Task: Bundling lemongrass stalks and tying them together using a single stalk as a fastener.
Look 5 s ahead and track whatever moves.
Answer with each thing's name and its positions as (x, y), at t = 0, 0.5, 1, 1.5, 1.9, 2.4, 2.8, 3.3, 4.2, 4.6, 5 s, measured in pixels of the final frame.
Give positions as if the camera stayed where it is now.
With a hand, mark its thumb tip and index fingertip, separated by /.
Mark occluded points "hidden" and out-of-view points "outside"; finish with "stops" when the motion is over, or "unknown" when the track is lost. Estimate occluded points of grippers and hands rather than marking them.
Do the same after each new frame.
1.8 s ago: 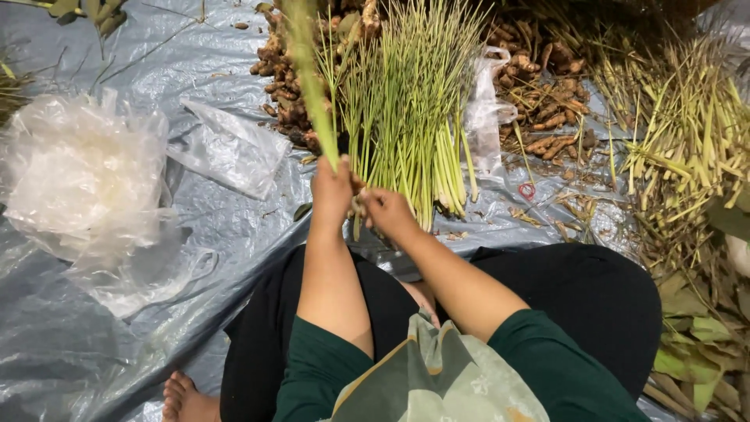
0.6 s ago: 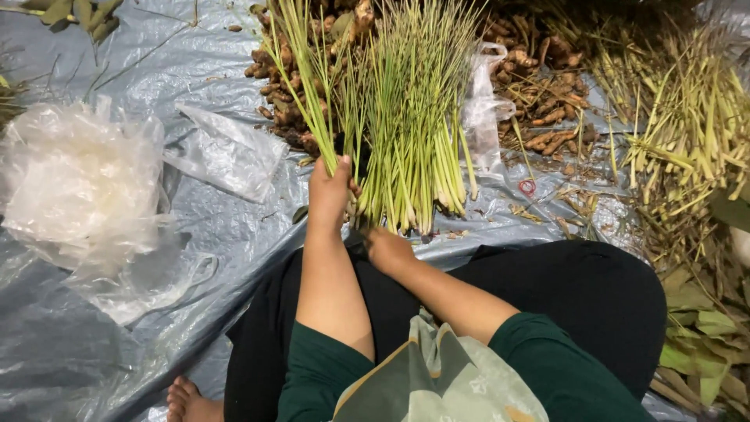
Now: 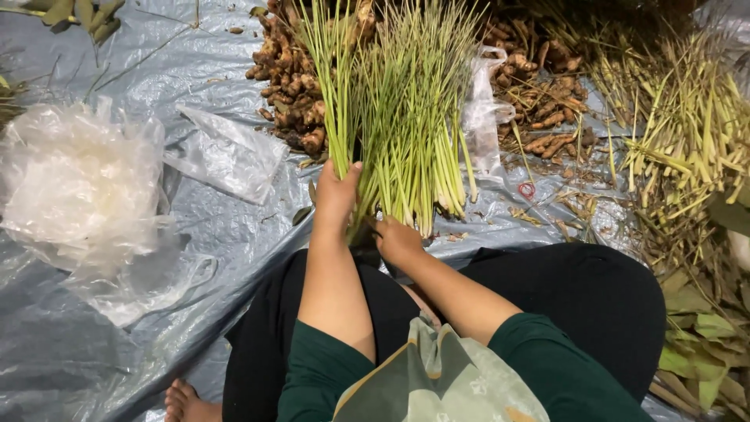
pale green lemongrass bundle: (336, 117) (339, 119) (339, 115) (405, 150) (386, 197) (380, 238) (331, 259) (332, 301) (407, 333) (385, 380) (382, 384)
left hand: (355, 164)/(353, 171) (358, 168)/(354, 173) (357, 165)/(354, 169) (413, 236)/(397, 224) (413, 255)/(402, 233) (411, 261)/(416, 256) (405, 264)/(397, 271) (437, 284)/(442, 281) (441, 335)/(422, 317) (434, 326)/(421, 329) (441, 327)/(416, 317)
right hand: (378, 237)/(377, 230) (379, 204)/(377, 199) (371, 198)/(380, 200) (404, 221)/(410, 216) (473, 233)/(468, 227) (443, 314)/(429, 296) (490, 302)/(472, 259) (439, 271)/(428, 282) (474, 257)/(427, 246) (434, 305)/(434, 291) (430, 303)/(428, 293)

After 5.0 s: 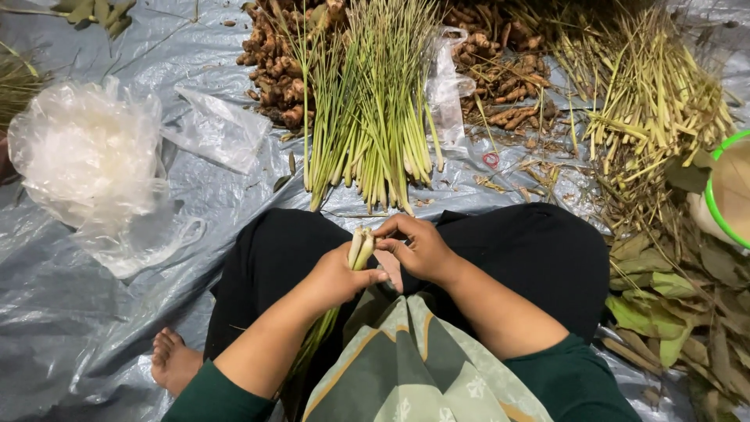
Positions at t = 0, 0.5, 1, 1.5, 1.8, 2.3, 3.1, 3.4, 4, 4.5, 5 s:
pale green lemongrass bundle: (327, 316) (338, 287) (329, 315) (328, 320) (326, 321) (340, 279) (317, 346) (315, 346) (319, 319) (348, 289) (315, 316)
left hand: (388, 268)/(367, 261) (385, 269)/(362, 256) (379, 276)/(370, 265) (383, 278)/(371, 278) (380, 275)/(376, 268) (373, 276)/(353, 266) (373, 315)/(361, 318) (374, 325)/(367, 324) (368, 292)/(358, 293) (376, 280)/(364, 266) (382, 285)/(366, 275)
right hand: (376, 242)/(376, 234) (373, 240)/(373, 234) (366, 251)/(369, 235) (373, 258)/(368, 229) (371, 255)/(369, 240) (369, 238)/(369, 240) (345, 280)/(349, 283) (350, 289)/(354, 293) (404, 215)/(368, 201) (358, 262)/(370, 251) (372, 250)/(372, 245)

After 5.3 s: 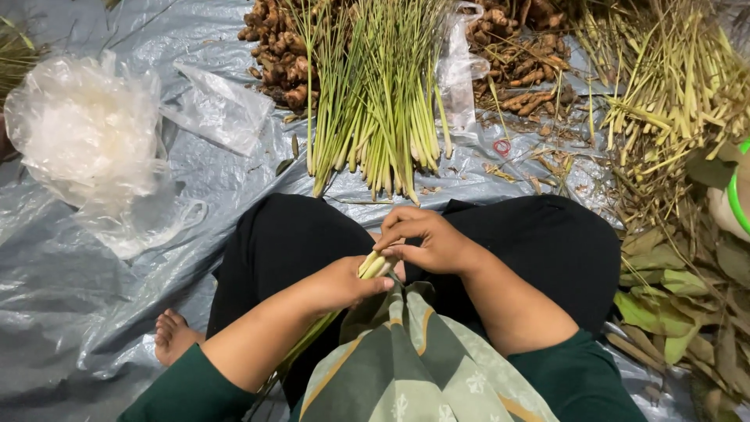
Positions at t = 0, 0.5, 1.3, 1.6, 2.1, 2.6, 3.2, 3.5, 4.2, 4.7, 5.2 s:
pale green lemongrass bundle: (320, 322) (343, 284) (324, 318) (323, 322) (326, 325) (334, 318) (325, 329) (335, 312) (372, 276) (275, 194) (320, 186)
left hand: (392, 283)/(381, 284) (392, 276)/(371, 273) (406, 281)/(383, 276) (411, 281)/(391, 269) (403, 273)/(389, 260) (385, 278)/(372, 265) (382, 286)/(369, 279) (369, 287)/(373, 295) (430, 239)/(424, 242) (353, 203)/(349, 192) (396, 181)/(386, 166)
right hand: (384, 252)/(380, 250) (382, 248)/(373, 250) (381, 260)/(382, 248) (382, 260)/(381, 248) (380, 252)/(381, 244) (371, 258)/(363, 238) (365, 254)/(374, 255) (375, 259)/(375, 254) (426, 203)/(433, 211) (501, 147)/(503, 142) (509, 141)/(514, 143)

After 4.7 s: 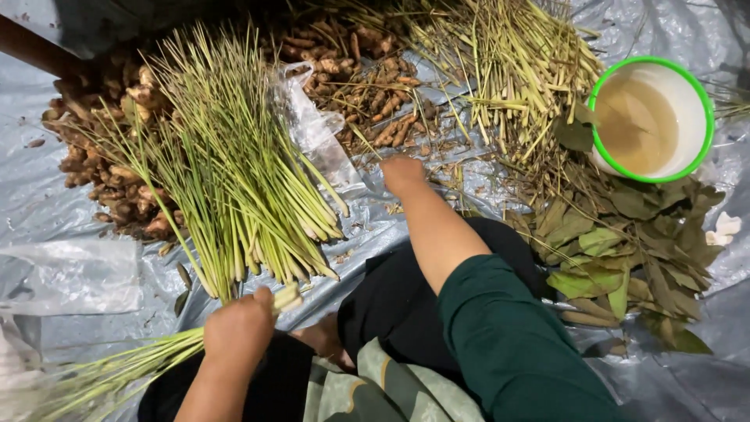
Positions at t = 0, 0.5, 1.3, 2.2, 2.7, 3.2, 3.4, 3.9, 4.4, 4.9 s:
pale green lemongrass bundle: (170, 349) (221, 311) (235, 306) (233, 310) (231, 315) (207, 316) (207, 313) (229, 289) (228, 292) (223, 294)
red rubber band: (391, 183) (389, 182) (329, 239) (321, 238) (315, 237) (311, 244) (309, 247) (304, 256) (304, 255) (296, 263)
left hand: (264, 310)/(254, 303) (300, 268)/(284, 257) (310, 264)/(306, 251) (314, 264)/(298, 263) (302, 260)/(291, 259) (248, 247)/(250, 248) (244, 239)/(252, 248) (303, 257)/(284, 260) (304, 264)/(283, 260) (291, 262)/(287, 265)
right hand: (391, 181)/(392, 175) (394, 176)/(400, 175) (330, 253)/(327, 245) (303, 278)/(296, 229) (299, 253)/(312, 206) (334, 247)/(336, 260) (331, 238)/(316, 201) (341, 281)/(309, 219) (312, 287)/(299, 229) (306, 282)/(301, 240)

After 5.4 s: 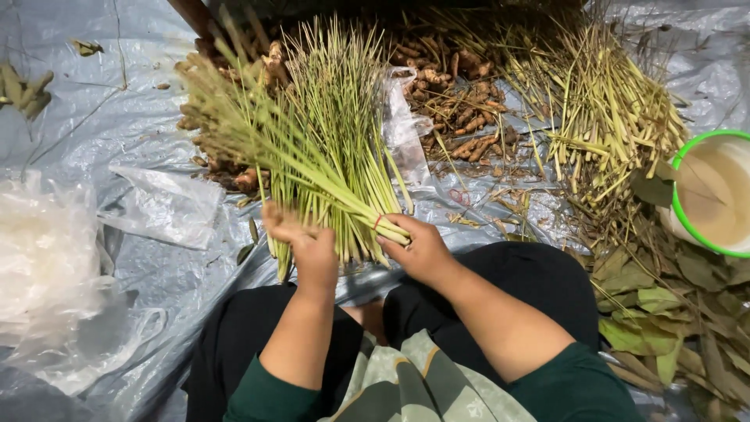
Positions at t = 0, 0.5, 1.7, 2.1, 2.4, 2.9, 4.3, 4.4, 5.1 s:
pale green lemongrass bundle: (311, 176) (296, 191) (303, 198) (304, 198) (280, 212) (295, 189) outside outside hidden
left hand: (320, 225)/(266, 202) (322, 209)/(348, 247) (336, 206)/(355, 244) (330, 204)/(340, 224) (290, 207)/(308, 220) (283, 192)/(291, 197) (298, 198)/(305, 193) (301, 198)/(309, 193) (268, 191)/(270, 195)
right hand: (378, 242)/(376, 220) (362, 266)/(362, 259) (352, 283)/(359, 279) (351, 278)/(357, 274) (358, 276)/(353, 246) (370, 265)/(371, 228) outside outside (426, 203)/(419, 194)

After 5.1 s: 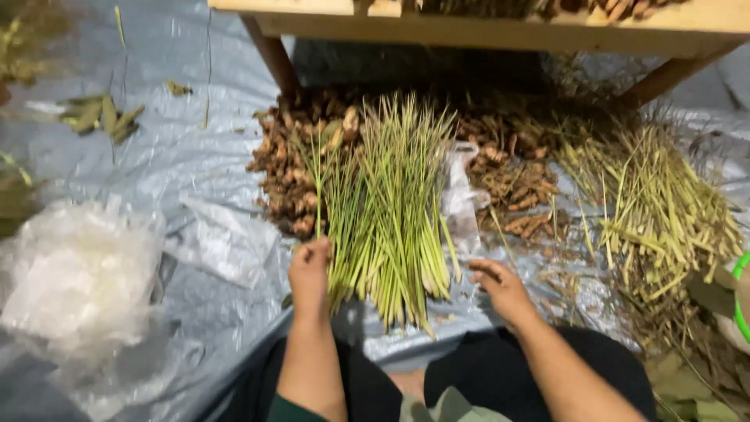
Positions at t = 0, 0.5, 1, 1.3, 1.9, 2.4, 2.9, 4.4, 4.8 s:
darker green lemongrass bundle: (337, 229) (339, 226) (334, 218) (331, 218) (325, 213) (326, 244) (312, 324) (289, 353) (304, 341)
left hand: (325, 242)/(326, 244) (355, 290)/(318, 251) (331, 263)/(325, 261) (343, 264)/(331, 263) (336, 256)/(329, 251) (405, 273)/(398, 283) (402, 310)/(421, 330) (388, 342)/(418, 364) (378, 332)/(399, 368)
right hand: (477, 274)/(470, 264) (458, 299)/(452, 292) (453, 309)/(447, 301) (451, 312)/(444, 303) (448, 314)/(441, 304) (472, 293)/(429, 279) (460, 315)/(437, 296) (443, 314)/(426, 314) (406, 343)/(402, 344)

